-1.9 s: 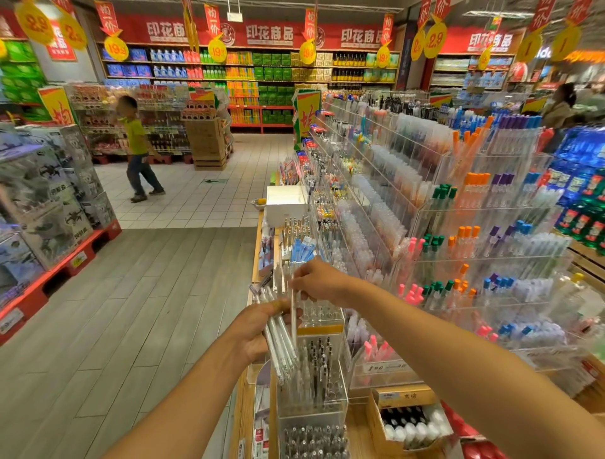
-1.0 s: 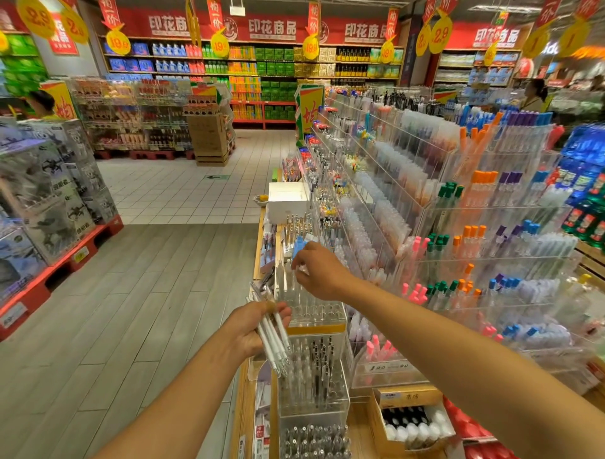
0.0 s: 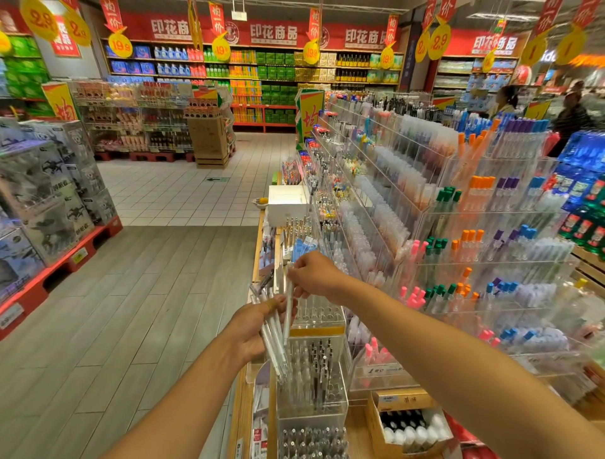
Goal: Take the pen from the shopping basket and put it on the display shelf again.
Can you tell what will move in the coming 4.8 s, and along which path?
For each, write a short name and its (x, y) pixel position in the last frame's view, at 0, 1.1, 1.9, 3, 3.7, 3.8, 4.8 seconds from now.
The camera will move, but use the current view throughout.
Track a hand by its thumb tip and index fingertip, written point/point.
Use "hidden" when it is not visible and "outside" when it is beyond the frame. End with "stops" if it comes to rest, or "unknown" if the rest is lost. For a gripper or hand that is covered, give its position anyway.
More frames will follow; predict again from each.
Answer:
bunch of white pens: (274, 341) (262, 344) (260, 339) (254, 347) (259, 347) (256, 347) (286, 345)
white pen: (287, 310) (287, 285) hidden hidden hidden hidden hidden
white pen: hidden hidden (276, 323) (285, 289) hidden hidden hidden
white pen: hidden hidden hidden hidden (294, 289) (307, 280) hidden
left hand: (285, 299)/(296, 301) (269, 307)/(277, 308) (276, 300)/(289, 296) (265, 325)/(272, 310) (265, 304)/(272, 304) (259, 307)/(259, 312) (291, 327)/(285, 308)
right hand: (292, 273)/(293, 285) (286, 273)/(287, 269) (274, 280)/(276, 286) (268, 272)/(284, 267) (298, 259)/(290, 265) (309, 253)/(303, 253) (339, 281)/(339, 273)

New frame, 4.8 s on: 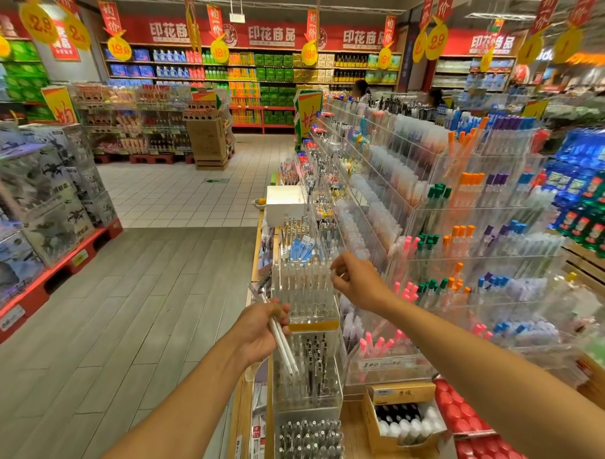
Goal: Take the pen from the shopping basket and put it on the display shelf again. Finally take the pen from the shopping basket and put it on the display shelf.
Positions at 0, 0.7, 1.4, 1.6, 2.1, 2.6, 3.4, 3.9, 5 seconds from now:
bunch of white pens: (281, 339) (288, 337) (282, 315) (288, 307) (302, 283) (311, 284) hidden hidden hidden
white pen: hidden (299, 317) (325, 280) hidden hidden hidden hidden hidden hidden
left hand: (285, 321)/(280, 303) (305, 310)/(310, 287) (280, 291)/(281, 289) (286, 274)/(298, 275) (299, 269)/(305, 271) (317, 279)/(313, 279) (318, 284)/(316, 289) (327, 305)/(335, 315) outside
right hand: (332, 276)/(332, 269) (297, 283)/(299, 291) (325, 260)/(327, 260) (324, 271)/(325, 268) (324, 274)/(323, 269) (324, 276)/(327, 272) (326, 279)/(335, 273) (409, 310)/(392, 321) outside

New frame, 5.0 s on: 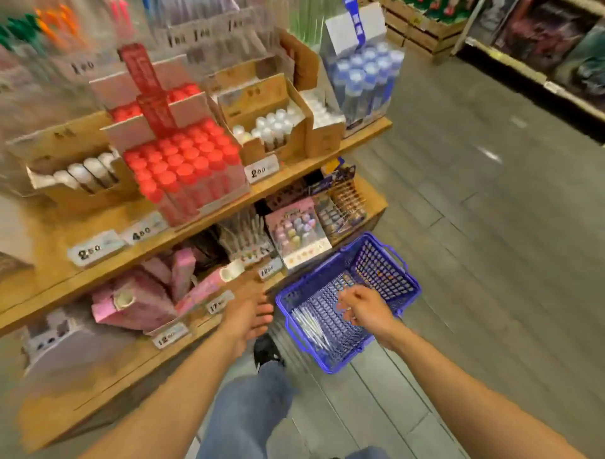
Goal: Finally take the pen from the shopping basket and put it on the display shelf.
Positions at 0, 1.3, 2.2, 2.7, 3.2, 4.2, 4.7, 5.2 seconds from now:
bunch of white pens: (311, 327) (311, 327) (309, 308) (298, 309) stops
left hand: (261, 292)/(268, 299) (291, 290)/(293, 291) (308, 292)/(310, 297) (295, 292)/(299, 295) (296, 294)/(300, 295) (300, 292)/(303, 296) stops
right hand: (342, 296)/(340, 302) (313, 335)/(313, 331) (306, 316)/(311, 314) (315, 317)/(317, 322) (317, 324)/(318, 320) (304, 320)/(306, 319) (333, 316)/(335, 306) (325, 302)/(327, 303)

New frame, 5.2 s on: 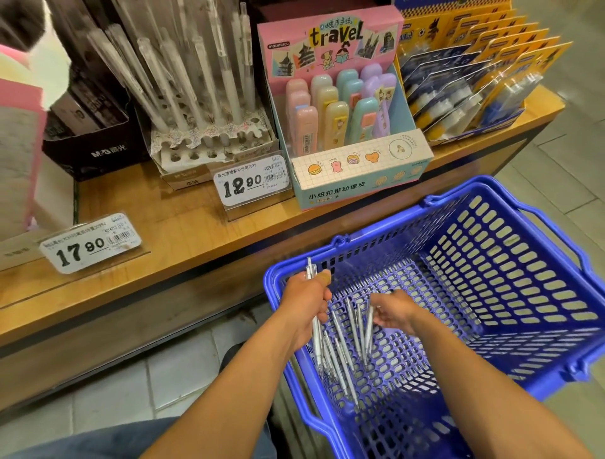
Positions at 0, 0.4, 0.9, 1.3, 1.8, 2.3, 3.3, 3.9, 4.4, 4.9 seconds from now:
bunch of white pens: (315, 317) (318, 314) (319, 313) (318, 314) (321, 313) (322, 316) (319, 314) (318, 315) (311, 312) (298, 309)
white pen: (370, 327) (332, 306) hidden hidden hidden hidden hidden hidden hidden hidden
white pen: hidden hidden (370, 332) (370, 320) (369, 306) (329, 317) hidden hidden hidden hidden
white pen: hidden hidden hidden hidden hidden hidden (362, 332) (343, 311) (322, 309) hidden
left hand: (326, 272)/(328, 280) (340, 259)/(347, 280) (332, 281)/(329, 281) (332, 280)/(331, 281) (340, 280)/(335, 283) (342, 290)/(334, 286) (335, 285)/(333, 283) (352, 278)/(335, 284) (329, 280)/(328, 282) (316, 276)/(320, 279)
right hand: (371, 306)/(374, 310) (332, 281)/(333, 281) (366, 294)/(368, 294) (371, 325)/(382, 308) (367, 308)/(371, 302) (334, 306)/(341, 307) (358, 328)/(368, 332) (343, 314)/(344, 306) (354, 313)/(359, 316) (349, 326)/(358, 327)

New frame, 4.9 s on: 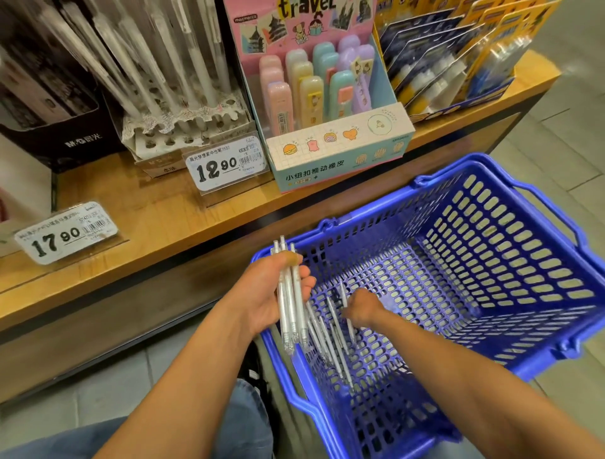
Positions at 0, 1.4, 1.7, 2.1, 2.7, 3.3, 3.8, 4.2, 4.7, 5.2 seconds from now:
bunch of white pens: (289, 295) (279, 299) (280, 298) (285, 297) (274, 296) (278, 296) stops
white pen: hidden hidden (323, 308) (319, 281) hidden hidden hidden hidden hidden hidden
white pen: hidden hidden hidden hidden hidden (317, 319) (315, 281) hidden hidden hidden
left hand: (303, 261)/(307, 264) (301, 266)/(298, 269) (302, 265)/(300, 268) (309, 241)/(308, 260) (296, 267)/(293, 269) (300, 265)/(298, 267) (310, 245)/(308, 260) (304, 267)/(300, 269) (296, 270)/(294, 265) (300, 268)/(296, 263)
right hand: (343, 312)/(352, 312) (315, 316)/(321, 317) (319, 303)/(329, 309) (309, 272)/(316, 270) (316, 317)/(325, 324) (313, 318)/(326, 325) (307, 280)/(312, 277) (292, 277)/(299, 285) (343, 322)/(348, 320) (335, 330)/(348, 327)

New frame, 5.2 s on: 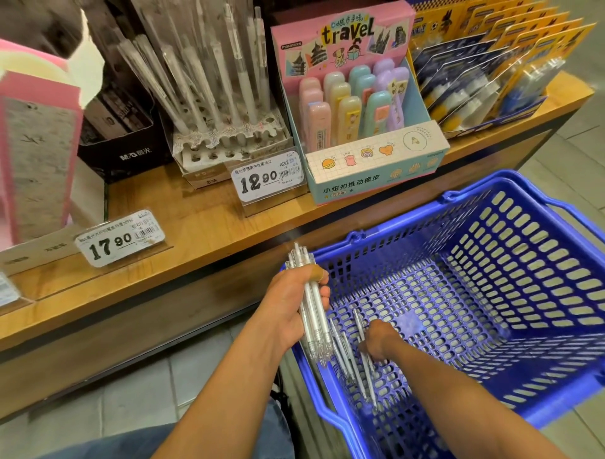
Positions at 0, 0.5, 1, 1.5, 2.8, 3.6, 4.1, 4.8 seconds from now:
white pen: (362, 341) (368, 325) (356, 295) hidden hidden hidden hidden hidden
white pen: hidden hidden hidden (362, 385) (362, 385) (356, 369) (353, 360) (313, 290)
left hand: (329, 279)/(327, 274) (329, 279)/(329, 276) (337, 272)/(336, 273) (336, 275)/(336, 276) (337, 256)/(345, 261) (327, 289)/(325, 274) (325, 291)/(327, 278) (321, 267)/(335, 276)
right hand: (357, 345)/(371, 343) (360, 335)/(367, 341) (342, 297)/(353, 284) (333, 266)/(333, 282) (326, 268)/(322, 261) (354, 338)/(360, 331) (353, 343)/(355, 342) (312, 262)/(313, 234)

